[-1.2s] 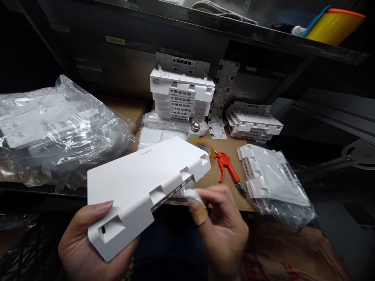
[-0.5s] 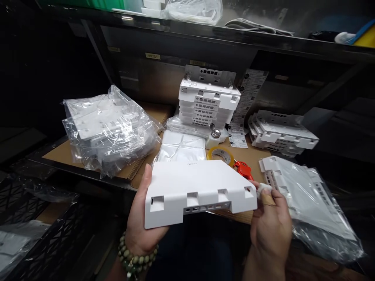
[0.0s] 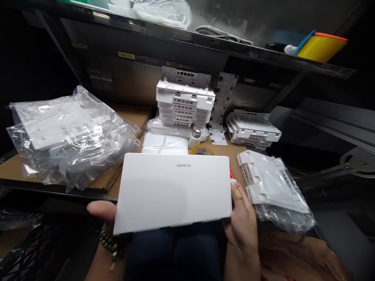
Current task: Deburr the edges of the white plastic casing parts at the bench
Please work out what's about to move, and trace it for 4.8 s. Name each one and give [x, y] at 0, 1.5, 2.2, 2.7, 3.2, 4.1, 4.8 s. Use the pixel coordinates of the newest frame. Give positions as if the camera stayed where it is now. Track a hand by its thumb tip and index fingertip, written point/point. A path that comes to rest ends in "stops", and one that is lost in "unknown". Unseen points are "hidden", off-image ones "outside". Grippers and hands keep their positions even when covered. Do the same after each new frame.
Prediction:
white plastic casing: [175, 191] [174, 187] [171, 195] [167, 197] [179, 193] [172, 184] [171, 183]
small white wipe: [233, 183] [171, 211] [218, 175] [253, 169] [244, 174] [228, 184] hidden
left hand: [83, 205]/[152, 172] [164, 212]/[176, 200] [154, 218]/[171, 204] [153, 207]/[159, 203] [159, 202]/[159, 196] [150, 167]/[164, 165] [151, 166]/[163, 158]
right hand: [232, 182]/[226, 177] [182, 210]/[179, 209] [221, 178]/[216, 175] [254, 168]/[254, 167] [234, 181]/[226, 178] [222, 188]/[226, 182] [151, 231]/[143, 225]

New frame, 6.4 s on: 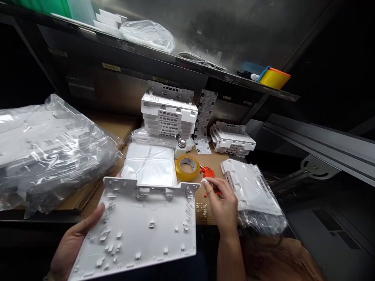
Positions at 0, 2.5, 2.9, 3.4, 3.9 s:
white plastic casing: [144, 225] outside [49, 276] [85, 265] [132, 250]
red air blow gun: [209, 173] outside [170, 248] [209, 197] [212, 183]
small white wipe: [204, 181] [186, 167] stops
left hand: [110, 200]/[132, 185] outside/[50, 278] outside/[45, 278] unknown
right hand: [207, 185]/[205, 181] outside unknown

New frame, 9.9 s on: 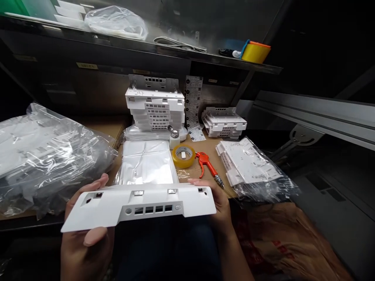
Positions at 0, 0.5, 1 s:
white plastic casing: [141, 205] [146, 200] [154, 200]
left hand: [108, 221]/[102, 183] [105, 206]/[111, 183] [119, 222]/[113, 183]

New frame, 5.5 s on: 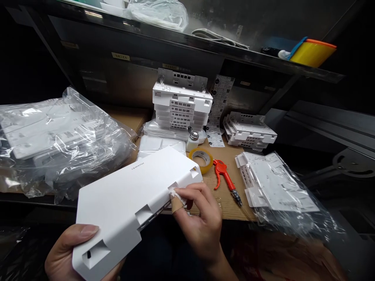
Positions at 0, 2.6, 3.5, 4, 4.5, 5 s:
white plastic casing: hidden [141, 196] [166, 208] [177, 211] [187, 232] [179, 233]
small white wipe: [174, 193] [224, 187] [225, 183] [246, 180] [266, 199] [216, 237]
right hand: [176, 200]/[172, 195] [222, 189]/[222, 186] [226, 184]/[222, 181] [248, 182]/[245, 178] [269, 200]/[264, 193] [220, 232]/[217, 227]

